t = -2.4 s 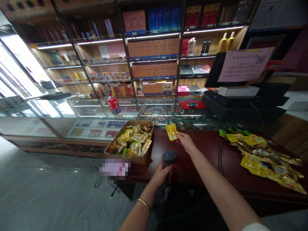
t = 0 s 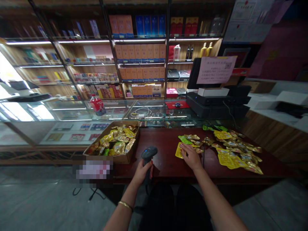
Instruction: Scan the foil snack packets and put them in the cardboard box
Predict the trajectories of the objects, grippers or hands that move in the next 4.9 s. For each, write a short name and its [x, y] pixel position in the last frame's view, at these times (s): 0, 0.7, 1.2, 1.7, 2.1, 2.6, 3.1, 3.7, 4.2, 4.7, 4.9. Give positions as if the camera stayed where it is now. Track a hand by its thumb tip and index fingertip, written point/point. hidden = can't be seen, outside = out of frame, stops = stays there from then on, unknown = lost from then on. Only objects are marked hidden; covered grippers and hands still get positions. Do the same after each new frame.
handheld barcode scanner: [149, 155] [153, 160] [155, 160] [154, 158] [149, 158] [151, 157] stops
wide yellow snack packet: [181, 151] [179, 152] [181, 152] [152, 139] [127, 129] hidden hidden hidden hidden hidden hidden
green snack packet: [185, 140] [185, 140] [185, 140] [185, 140] [185, 140] [185, 140] [176, 145] [173, 146] [172, 147] stops
left hand: [153, 160]/[152, 160] [157, 168]/[155, 171] [158, 168]/[154, 175] [156, 165]/[156, 165] [155, 162]/[153, 164] [154, 161]/[153, 164] [155, 162]/[155, 164] [155, 163]/[156, 163] [156, 163]/[154, 169] stops
right hand: [181, 151]/[179, 146] [179, 153]/[183, 139] [179, 154]/[183, 141] unknown

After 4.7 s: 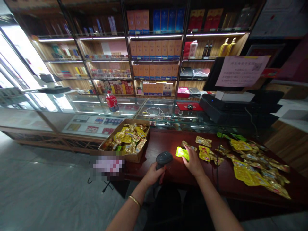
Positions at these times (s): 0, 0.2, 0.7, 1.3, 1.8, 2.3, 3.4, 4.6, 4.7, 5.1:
handheld barcode scanner: [164, 161] [163, 160] [163, 159] [162, 158] [162, 159] [160, 158] [158, 157] [159, 157] [159, 157] [161, 160]
green snack packet: [182, 153] [182, 152] [186, 149] [138, 139] stops
gold foil snack packet: [190, 146] [190, 146] [190, 146] [190, 146] [184, 148] [182, 143] [177, 144] hidden hidden hidden
yellow and red snack packet: [205, 153] [205, 153] [205, 153] [205, 153] [205, 153] [205, 153] [205, 153] [188, 147] [186, 148] [187, 150]
left hand: [168, 167]/[165, 171] [167, 167]/[165, 171] [166, 165]/[164, 167] [165, 163]/[163, 165] [165, 165]/[163, 166] [164, 164]/[162, 166] [162, 163]/[161, 165] [162, 163]/[161, 163] [163, 163]/[161, 164] [164, 166]/[163, 167]
right hand: [184, 155]/[184, 145] [184, 155]/[185, 145] [185, 151]/[187, 143] [171, 136]/[171, 132] [183, 145]/[185, 144] [184, 148]/[187, 145] [180, 150]/[183, 148] [187, 149]/[189, 147] [188, 147]/[186, 146] [189, 148]/[180, 144]

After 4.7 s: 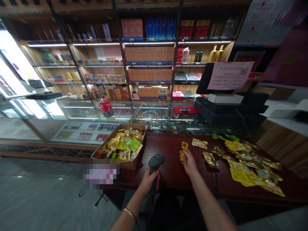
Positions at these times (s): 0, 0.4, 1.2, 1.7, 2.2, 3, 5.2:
yellow and red snack packet: [184, 151] [184, 154] [175, 152] hidden hidden hidden hidden
gold foil snack packet: [200, 144] [200, 144] [200, 144] [200, 144] [186, 144] [183, 153] hidden
right hand: [185, 151]/[183, 150] [186, 152]/[177, 148] [174, 147]/[174, 149] [162, 133]/[165, 129] [189, 149]/[187, 146] [183, 156]/[186, 152] [155, 145]/[154, 140]

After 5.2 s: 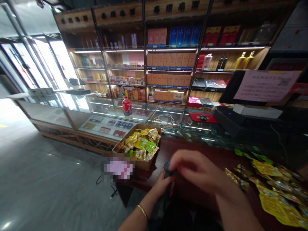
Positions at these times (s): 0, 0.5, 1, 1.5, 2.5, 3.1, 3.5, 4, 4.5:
handheld barcode scanner: [168, 169] [173, 171] [173, 168] [173, 168] [179, 175] [178, 173] [175, 170] stops
gold foil snack packet: [237, 180] [237, 180] [237, 180] [221, 168] [202, 163] [199, 163] [192, 155] hidden hidden
gold foil snack packet: [242, 171] [242, 171] [242, 171] [242, 171] [242, 171] [242, 171] [242, 171] [242, 171] [210, 162]
left hand: [176, 175]/[174, 178] [177, 178]/[175, 182] [177, 175]/[174, 179] [177, 175]/[174, 180] [184, 184]/[179, 187] [183, 183]/[178, 183] [179, 178]/[176, 178] stops

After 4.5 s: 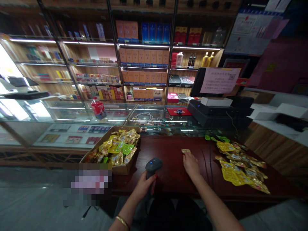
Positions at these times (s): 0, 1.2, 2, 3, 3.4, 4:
gold foil snack packet: [186, 152] [176, 157] [177, 152] hidden hidden hidden
yellow snack packet: [232, 175] [232, 175] [232, 175] hidden hidden [195, 157]
small gold foil snack packet: [221, 160] [221, 160] [221, 160] [206, 155] [200, 153] [191, 151]
flat yellow snack packet: hidden hidden hidden hidden [219, 166] [207, 163]
right hand: [185, 156]/[185, 153] [177, 163]/[178, 156] [178, 154]/[177, 151] unknown

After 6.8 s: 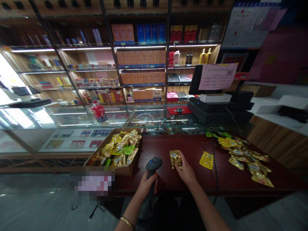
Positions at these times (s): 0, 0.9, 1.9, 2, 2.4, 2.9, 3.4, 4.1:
small gold foil snack packet: [176, 158] [178, 158] [136, 137] [133, 136] hidden hidden hidden hidden
flat yellow snack packet: [207, 160] [207, 160] [207, 160] [207, 160] [207, 157] [178, 156] [178, 157] [175, 157]
left hand: [159, 172]/[158, 173] [161, 176]/[159, 181] [158, 171]/[156, 173] [157, 171]/[156, 173] [158, 171]/[157, 173] [159, 175]/[159, 177] [159, 176]/[159, 180] [159, 175]/[159, 181]
right hand: [178, 163]/[181, 151] [178, 164]/[178, 160] [142, 137]/[143, 131] [156, 141]/[156, 136] [205, 157]/[214, 154] [177, 157]/[181, 149] [178, 158]/[183, 149] [177, 158]/[181, 149]

